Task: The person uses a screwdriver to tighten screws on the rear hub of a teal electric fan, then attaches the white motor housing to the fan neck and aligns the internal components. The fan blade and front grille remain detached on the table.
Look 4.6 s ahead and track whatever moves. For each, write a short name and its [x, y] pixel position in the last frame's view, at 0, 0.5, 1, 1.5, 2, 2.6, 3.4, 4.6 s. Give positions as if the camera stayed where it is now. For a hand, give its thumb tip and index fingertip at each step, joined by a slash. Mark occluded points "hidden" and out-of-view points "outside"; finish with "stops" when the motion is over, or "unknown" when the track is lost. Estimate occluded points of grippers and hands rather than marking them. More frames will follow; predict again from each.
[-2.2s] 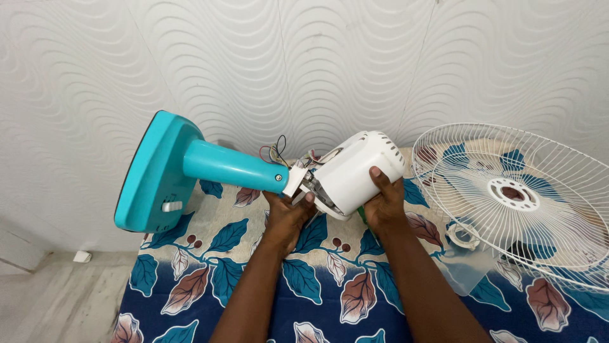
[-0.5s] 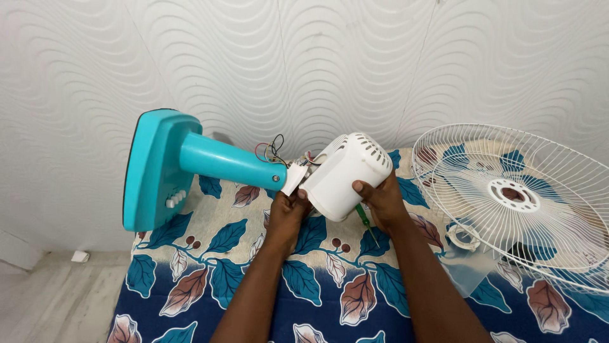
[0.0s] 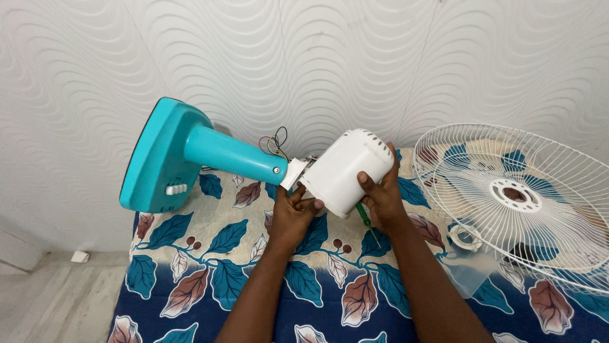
teal table fan with white motor housing: [265, 168] [262, 167] [262, 171] [256, 180] [259, 182] [259, 183] [258, 180] [266, 161]
left hand: [322, 202]/[296, 175] [322, 197]/[296, 175] [315, 191]/[302, 177] [309, 194]/[309, 187] [308, 193]/[310, 188] [309, 193]/[311, 192] [304, 189]/[307, 188] [305, 196]/[306, 189]
right hand: [360, 173]/[385, 148] [362, 170]/[372, 151] [364, 170]/[371, 152] [367, 174]/[367, 152] [368, 171]/[368, 150] [359, 173]/[377, 148] [359, 172]/[368, 151] [363, 164]/[370, 155]

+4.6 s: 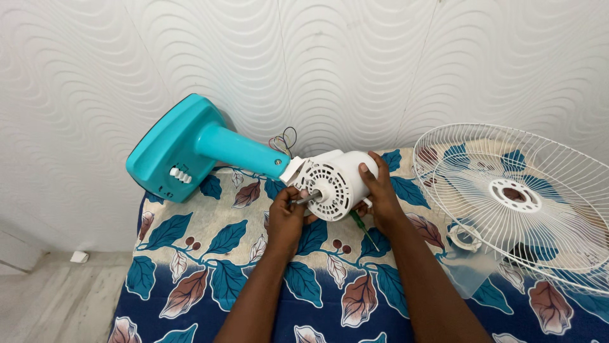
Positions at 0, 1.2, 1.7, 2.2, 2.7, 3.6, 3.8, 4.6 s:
left hand: [305, 196]/[306, 190] [339, 197]/[312, 180] [324, 206]/[317, 183] [329, 208]/[316, 183] [329, 205]/[319, 185] [333, 212]/[320, 182] [331, 214]/[317, 179] [321, 203]/[317, 182]

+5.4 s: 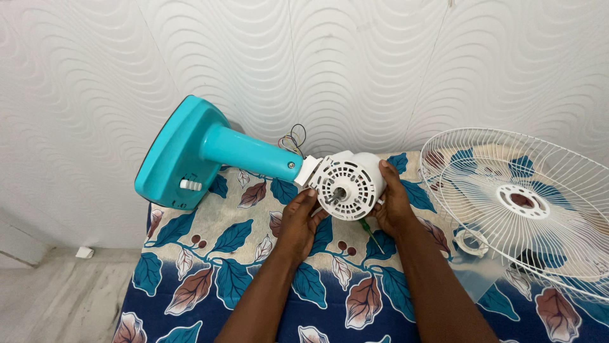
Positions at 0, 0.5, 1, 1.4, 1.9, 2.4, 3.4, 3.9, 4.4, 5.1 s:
teal table fan with white motor housing: [278, 164] [274, 162] [272, 164] [273, 170] [275, 180] [276, 172] [284, 174] [286, 174] [282, 178] [271, 183]
left hand: [315, 193]/[324, 188] [310, 190]/[313, 186] [307, 189]/[315, 181] [309, 192]/[315, 180] [322, 192]/[325, 186] [252, 182]/[269, 170] [265, 185]/[266, 169] [278, 186]/[269, 171] [262, 189]/[262, 170] [252, 186]/[256, 175]
right hand: [383, 159]/[370, 162] [381, 163]/[372, 157] [379, 164]/[366, 161] [379, 166]/[364, 161] [377, 166]/[364, 160] [377, 161]/[366, 167] [380, 165]/[356, 179] [376, 168]/[354, 185] [385, 161]/[364, 179] [370, 162]/[364, 191]

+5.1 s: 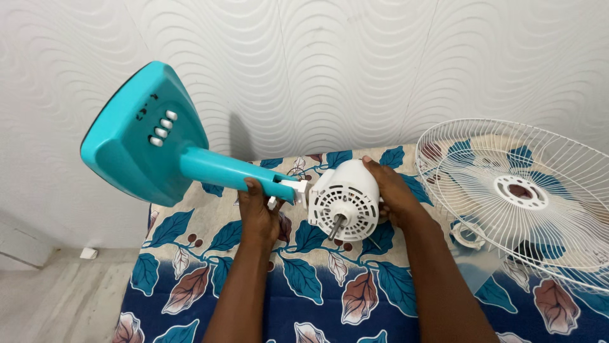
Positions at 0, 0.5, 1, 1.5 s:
left hand: [247, 185]/[252, 174] [252, 180]/[265, 175] [263, 185]/[260, 173] [260, 176]/[268, 174]
right hand: [365, 158]/[361, 187] [372, 155]/[369, 174] [381, 152]/[375, 171] [385, 155]/[377, 163]

